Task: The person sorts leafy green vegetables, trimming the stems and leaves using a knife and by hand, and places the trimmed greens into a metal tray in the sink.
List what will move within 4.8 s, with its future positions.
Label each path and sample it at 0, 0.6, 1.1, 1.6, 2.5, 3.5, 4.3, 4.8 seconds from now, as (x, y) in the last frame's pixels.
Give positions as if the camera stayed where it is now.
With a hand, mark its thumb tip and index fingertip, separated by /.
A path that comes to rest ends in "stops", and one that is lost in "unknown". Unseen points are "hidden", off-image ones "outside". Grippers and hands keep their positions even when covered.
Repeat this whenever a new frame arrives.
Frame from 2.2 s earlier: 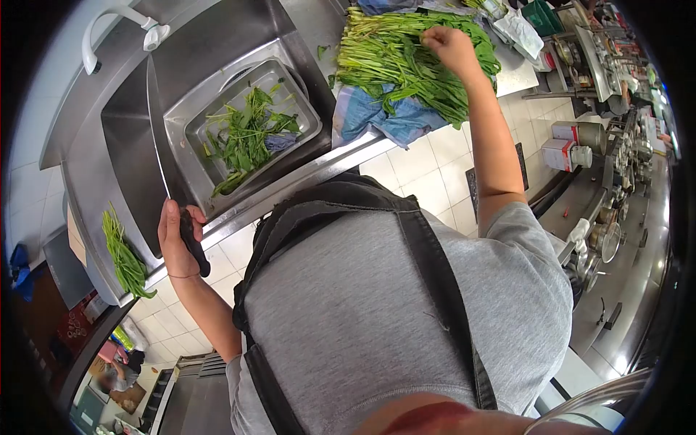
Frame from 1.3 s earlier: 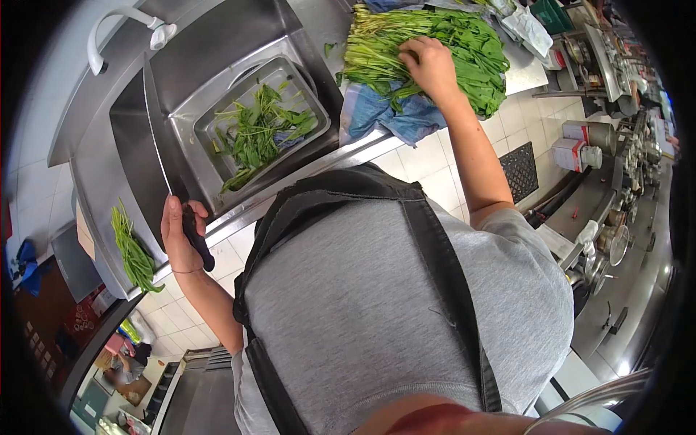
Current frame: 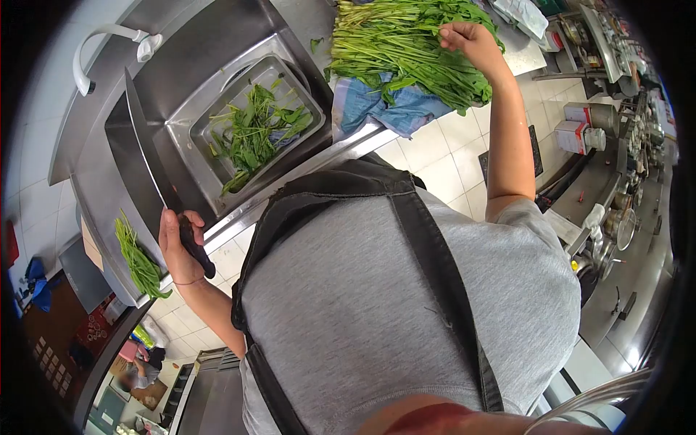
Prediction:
large black-handled kitchen knife: (157, 176) (159, 169) (159, 169) (164, 166) (254, 89) (159, 146) (212, 115) (208, 129)
small bunch of leafy greens: hidden (419, 45) (434, 34) (447, 53) (278, 100) (287, 76) (233, 126) (214, 147)
left hand: (164, 211)/(174, 190) (170, 203)/(186, 205) (168, 204)/(185, 208) (175, 198)/(189, 190) (246, 89)/(273, 94) (151, 159)/(180, 159) (205, 133)/(227, 109) (202, 146)/(217, 114)
right hand: (442, 32)/(439, 31) (417, 59)/(417, 47) (433, 38)/(433, 36) (436, 31)/(419, 38) (279, 84)/(274, 79) (289, 54)/(278, 58) (247, 106)/(242, 121) (234, 122)/(235, 135)

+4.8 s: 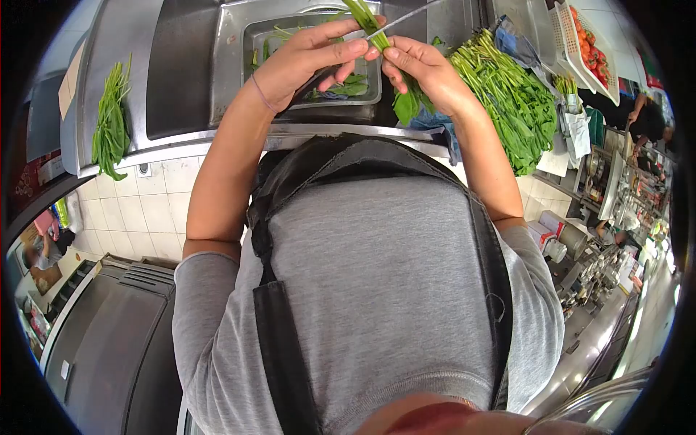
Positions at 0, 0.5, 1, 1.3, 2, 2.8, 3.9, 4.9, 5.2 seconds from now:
large black-handled kitchen knife: (372, 35) (320, 44) (276, 36) (124, 125) (75, 178) (321, 41) (329, 37) (432, 51) (488, 77)
small bunch of leafy greens: (391, 57) (404, 86) (340, 51) (159, 83) (74, 144) hidden hidden hidden hidden
single green stalk with a narrow leaf: hidden hidden hidden hidden hidden hidden (503, 105) (502, 101) (468, 118)
left hand: (366, 44)/(380, 30) (315, 38)/(318, 57) (265, 39)/(277, 64) (120, 145)/(144, 146) (76, 217)/(101, 172) (311, 50)/(293, 52) (313, 62)/(292, 50) (424, 68)/(413, 46) (481, 90)/(474, 76)
right hand: (385, 50)/(368, 60) (389, 51)/(376, 64) (380, 4)/(359, 9) (208, 4)/(200, 16) (196, 63)/(196, 56) (504, 117)/(506, 109) (524, 101)/(521, 97) (505, 94)/(503, 94) (474, 117)/(475, 112)

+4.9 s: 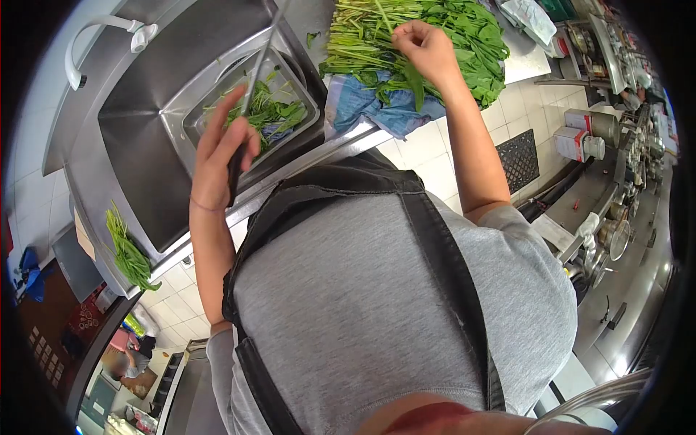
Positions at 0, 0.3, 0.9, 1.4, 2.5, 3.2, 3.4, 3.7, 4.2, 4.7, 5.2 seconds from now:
large black-handled kitchen knife: (252, 87) (318, 57) (214, 94) (219, 109) (214, 116) (260, 101) (294, 85) (327, 64) (269, 62) (275, 90) (253, 102)
single green stalk with a narrow leaf: (400, 46) (358, 98) (522, 61) (516, 57) stops
single green stalk with a small leaf: hidden hidden hidden hidden hidden (378, 63) (379, 55) (416, 47) (510, 44) (504, 58) (504, 58)
left hand: (243, 118)/(245, 92) (305, 85)/(315, 64) (212, 111)/(221, 111) (216, 117)/(225, 120) (217, 133)/(222, 129) (254, 119)/(259, 106) (287, 96)/(300, 78) (321, 72)/(329, 55) (264, 91)/(276, 81) (272, 108)/(270, 94) (251, 120)/(251, 104)
right hand: (395, 38)/(397, 38) (354, 98)/(353, 92) (517, 43)/(510, 41) (443, 50)/(443, 40) (408, 69)/(408, 62) (376, 57)/(377, 49) (379, 54)/(377, 57) (418, 35)/(408, 36) (506, 23)/(509, 13) (393, 48)/(391, 41) (402, 40)/(401, 37)

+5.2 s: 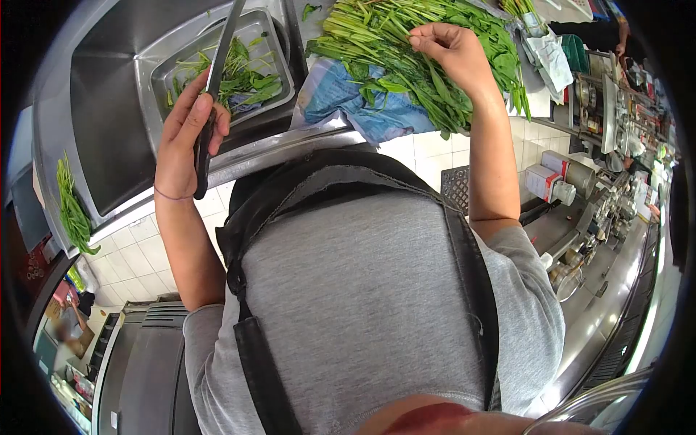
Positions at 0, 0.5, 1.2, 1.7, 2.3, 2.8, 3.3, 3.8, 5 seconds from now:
large black-handled kitchen knife: (216, 71) (227, 69) (234, 70) (224, 78) (218, 84) (212, 89) (203, 93) (173, 109) hidden
long leafy green stalk: hidden hidden hidden hidden hidden (428, 49) (462, 30) (435, 47) hidden
left hand: (206, 94)/(216, 72) (214, 92)/(224, 72) (221, 95)/(230, 71) (214, 102)/(221, 79) unknown
right hand: (413, 40)/(412, 37) (433, 76)/(436, 67) (435, 70)/(441, 59) (449, 61)/(447, 55) (412, 72)/(412, 52) (428, 58)/(429, 50) (467, 32)/(467, 28) outside unknown

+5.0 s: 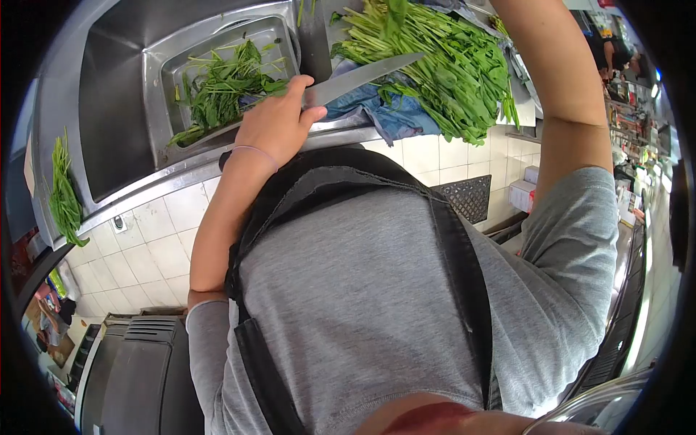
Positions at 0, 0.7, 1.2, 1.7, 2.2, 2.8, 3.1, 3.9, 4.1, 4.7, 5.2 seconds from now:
large black-handled kitchen knife: hidden hidden (193, 124) (212, 98) (219, 90) (224, 86) (161, 88) (329, 17) (352, 12) (375, 6) (372, 7)
small bunch of thin leafy stalks: hidden hidden hidden hidden (443, 26) (459, 37) (407, 30) (383, 26) (382, 24) (392, 33) (399, 41)

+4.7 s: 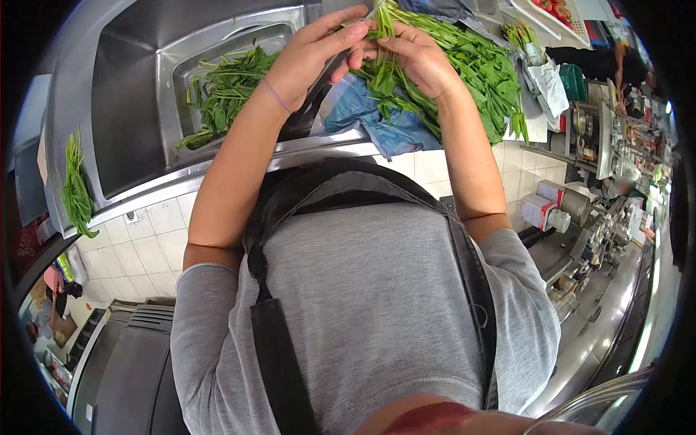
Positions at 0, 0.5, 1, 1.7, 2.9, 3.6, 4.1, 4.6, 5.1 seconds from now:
large black-handled kitchen knife: (364, 22) (360, 23) (370, 26) (358, 21) (240, 33) (312, 53) (239, 44) (192, 50) (182, 61)
small bunch of thin leafy stalks: (385, 49) (390, 58) (379, 65) (375, 64) (392, 69) (369, 66) (373, 62) (359, 59) (306, 69)
thin stalk with a green leaf: hidden hidden hidden hidden hidden hidden (263, 37) (225, 30) (218, 77)
left hand: (362, 25)/(368, 18) (351, 32)/(363, 18) (364, 35)/(378, 20) (353, 29)/(364, 13) (242, 42)/(242, 31) (289, 67)/(321, 52) (229, 49)/(256, 33) (180, 61)/(199, 45) (182, 67)/(187, 54)
right hand: (379, 38)/(359, 25) (394, 35)/(360, 21) (373, 46)/(353, 38) (367, 31)/(353, 22) (385, 36)/(348, 17) (377, 8)/outside (369, 8)/outside (340, 25)/(303, 16) (267, 43)/(247, 45)

